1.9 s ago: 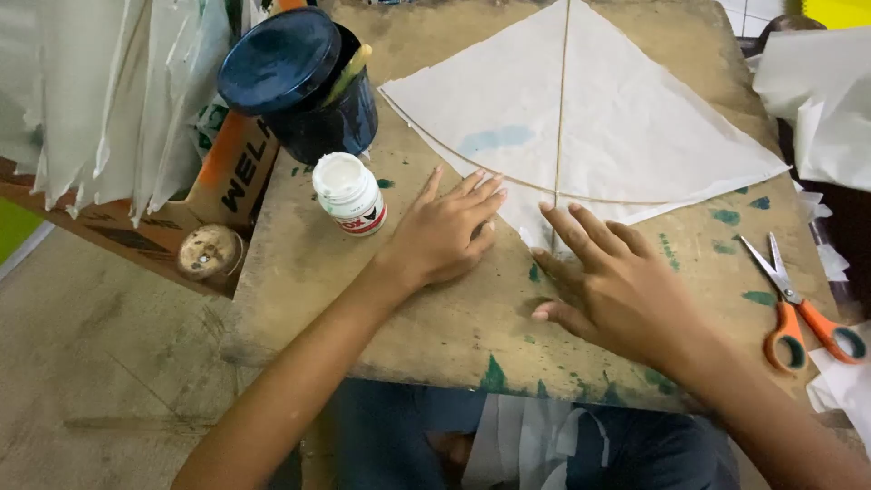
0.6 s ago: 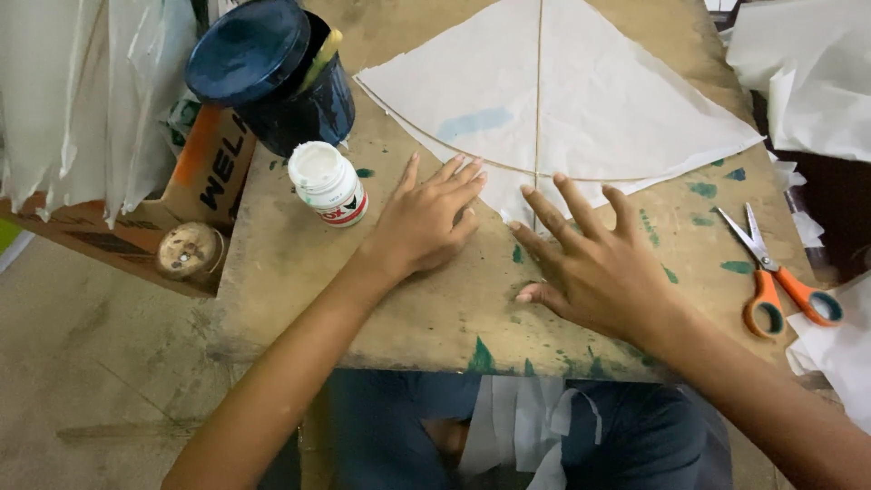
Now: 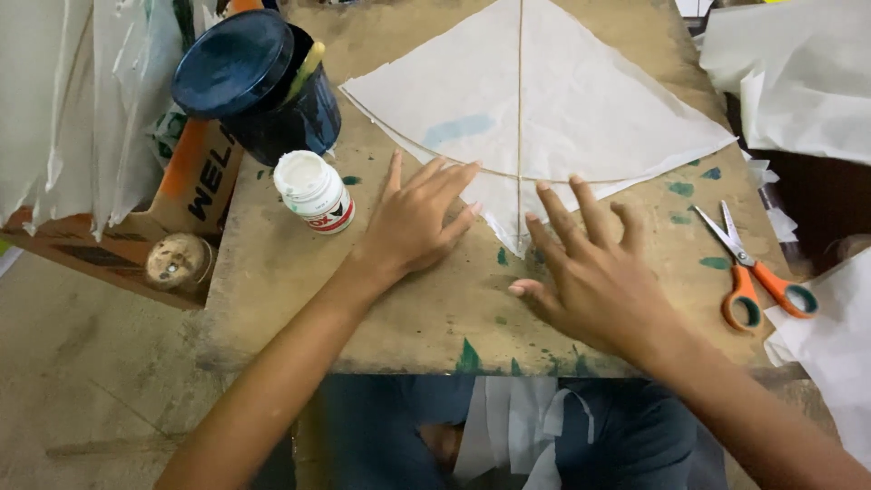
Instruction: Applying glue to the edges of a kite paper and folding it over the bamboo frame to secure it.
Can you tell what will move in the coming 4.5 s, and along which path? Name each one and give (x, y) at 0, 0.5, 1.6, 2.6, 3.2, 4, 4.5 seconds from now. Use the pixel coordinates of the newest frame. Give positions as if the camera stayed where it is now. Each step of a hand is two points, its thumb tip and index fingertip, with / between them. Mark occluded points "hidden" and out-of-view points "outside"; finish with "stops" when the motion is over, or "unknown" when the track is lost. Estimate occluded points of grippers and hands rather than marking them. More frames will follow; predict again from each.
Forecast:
left hand: (477, 208)/(478, 166) (486, 228)/(504, 205) (480, 233)/(504, 204) (497, 237)/(509, 196) (512, 246)/(518, 205) (477, 207)/(491, 185) (487, 195)/(486, 193)
right hand: (508, 288)/(532, 220) (483, 323)/(519, 250) (481, 306)/(528, 244) (558, 202)/(537, 165) (570, 189)/(559, 150) (539, 214)/(532, 175) (529, 231)/(521, 183)

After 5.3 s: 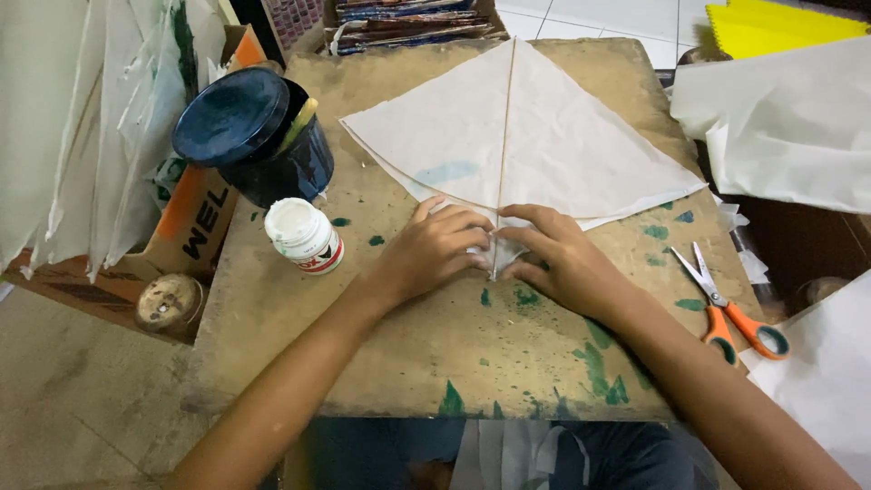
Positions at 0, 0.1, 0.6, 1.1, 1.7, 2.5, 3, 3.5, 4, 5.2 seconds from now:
left hand: (489, 266)/(485, 249) (488, 261)/(484, 247) (492, 290)/(484, 261) (501, 275)/(487, 254) (502, 272)/(488, 234) (473, 264)/(483, 232) (479, 253)/(491, 232) (444, 228)/(453, 209) (456, 235)/(466, 219) (480, 260)/(496, 246)
right hand: (501, 275)/(497, 233) (500, 271)/(499, 228) (510, 254)/(510, 221) (511, 250)/(508, 223) (505, 271)/(502, 225) (494, 260)/(498, 221) (499, 251)/(500, 216) (517, 245)/(515, 208) (532, 240)/(533, 193) (557, 260)/(551, 198)

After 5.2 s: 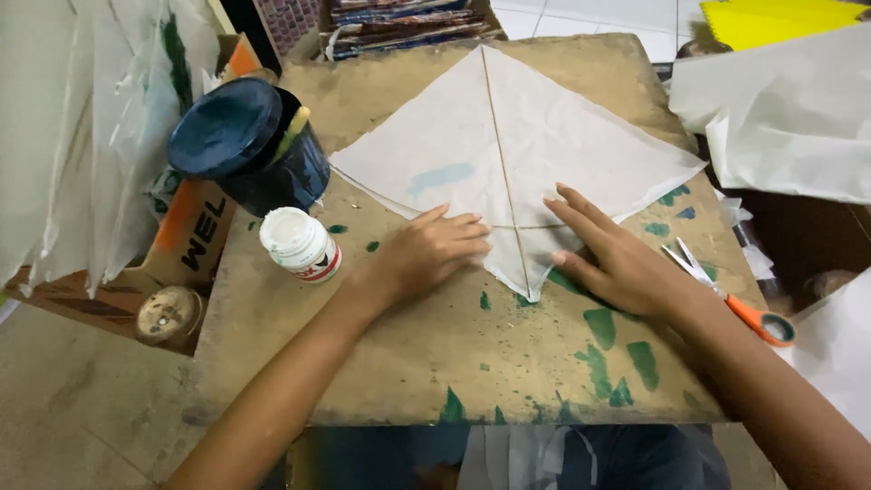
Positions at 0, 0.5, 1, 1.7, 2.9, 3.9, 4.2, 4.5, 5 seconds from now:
left hand: (478, 263)/(493, 247) (495, 271)/(497, 252) (502, 262)/(504, 253) (512, 281)/(512, 271) (513, 270)/(506, 264) (503, 240)/(499, 231) (520, 266)/(513, 246) (537, 277)/(534, 254) (532, 273)/(525, 236)
right hand: (554, 261)/(547, 197) (556, 252)/(549, 197) (555, 254)/(550, 203) (527, 301)/(517, 242) (530, 290)/(525, 234) (542, 279)/(534, 232) (573, 275)/(563, 222) (560, 272)/(552, 224) (553, 291)/(548, 229)

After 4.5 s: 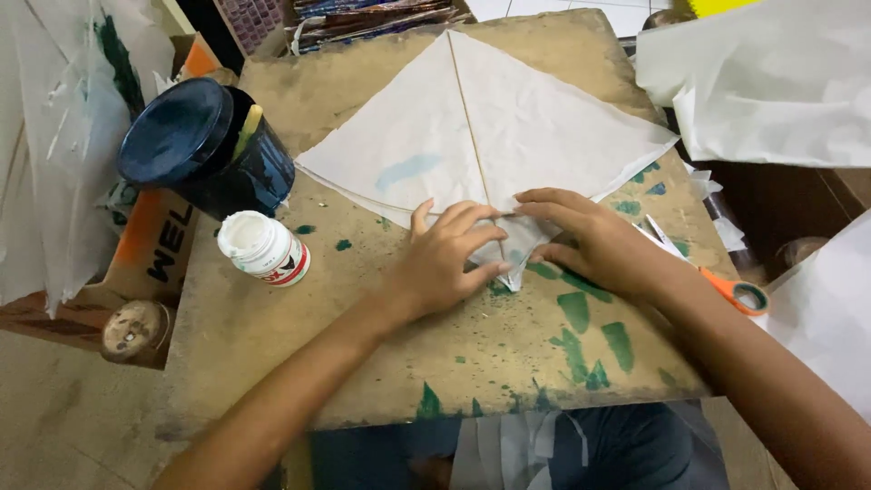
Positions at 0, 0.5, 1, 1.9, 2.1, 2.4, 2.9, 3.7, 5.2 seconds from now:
white paper kite with bamboo frame: (480, 142) (484, 140) (483, 141) (480, 138) (481, 137) (481, 138) (479, 145) (477, 149) (463, 149)
white glue jar with red label: (264, 248) (264, 248) (264, 248) (264, 248) (264, 248) (264, 248) (264, 248) (264, 248) (323, 254)
left hand: (509, 265)/(506, 243) (503, 261)/(496, 224) (507, 260)/(494, 222) (483, 242)/(489, 221) (483, 242)/(489, 222) (479, 229)/(486, 217) (416, 219)/(432, 197) (427, 226)/(437, 199) (313, 210)/(364, 215)
right hand: (531, 259)/(520, 211) (526, 278)/(517, 216) (510, 274)/(503, 211) (531, 248)/(520, 171) (520, 258)/(513, 181) (528, 235)/(516, 174) (504, 278)/(482, 222) (543, 269)/(511, 220) (409, 290)/(373, 239)

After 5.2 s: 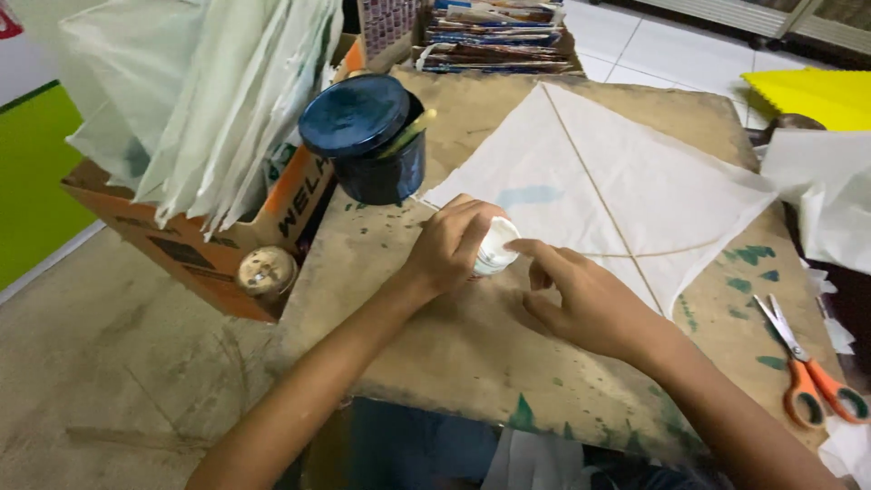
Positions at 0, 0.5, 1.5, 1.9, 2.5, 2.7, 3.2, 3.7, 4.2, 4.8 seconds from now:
white paper kite with bamboo frame: (596, 195) (596, 195) (596, 195) (596, 195) (614, 198) (612, 196) (628, 217) (633, 215) (633, 209) (659, 246)
white glue jar with red label: (491, 249) (529, 272) (452, 229) (480, 247) stops
left hand: (484, 209)/(509, 226) (528, 244)/(526, 257) (419, 179)/(438, 163) (554, 237)/(571, 248) (514, 212)/(509, 203) (538, 250)/(544, 229) (546, 252)/(544, 236) (532, 235)/(529, 221) (531, 219)/(518, 192) (533, 222)/(534, 194)
right hand: (531, 303)/(510, 249) (553, 342)/(524, 301) (603, 291)/(571, 241) (615, 305)/(604, 258) (655, 287)/(665, 224) (643, 286)/(655, 222) (635, 321)/(645, 242) (628, 308)/(634, 230) (624, 303)/(631, 228) (633, 312)/(628, 234)

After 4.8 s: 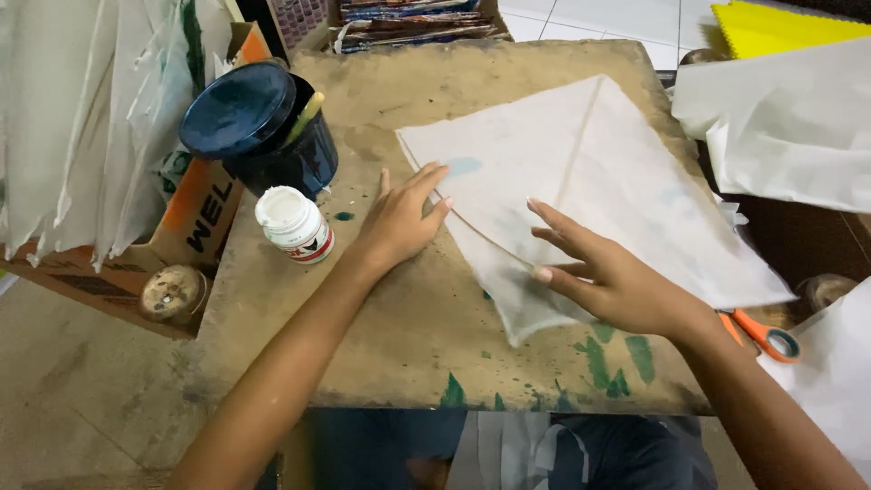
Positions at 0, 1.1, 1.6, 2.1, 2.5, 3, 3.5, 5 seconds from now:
white paper kite with bamboo frame: (569, 204) (565, 201) (565, 202) (565, 202) (565, 203) (568, 215) (567, 214) (513, 212)
left hand: (447, 198)/(448, 168) (409, 203)/(436, 177) (426, 204)/(435, 181) (428, 194)/(437, 179) (426, 199)/(434, 181) (427, 201)/(434, 182) (425, 200)/(434, 182) (301, 197)/(323, 173)
right hand: (541, 277)/(529, 197) (430, 254)/(438, 206) (468, 282)/(463, 232) (438, 280)/(451, 226) (463, 333)/(478, 277) (450, 336)/(462, 262) (451, 339)/(469, 273) (366, 248)/(341, 194)

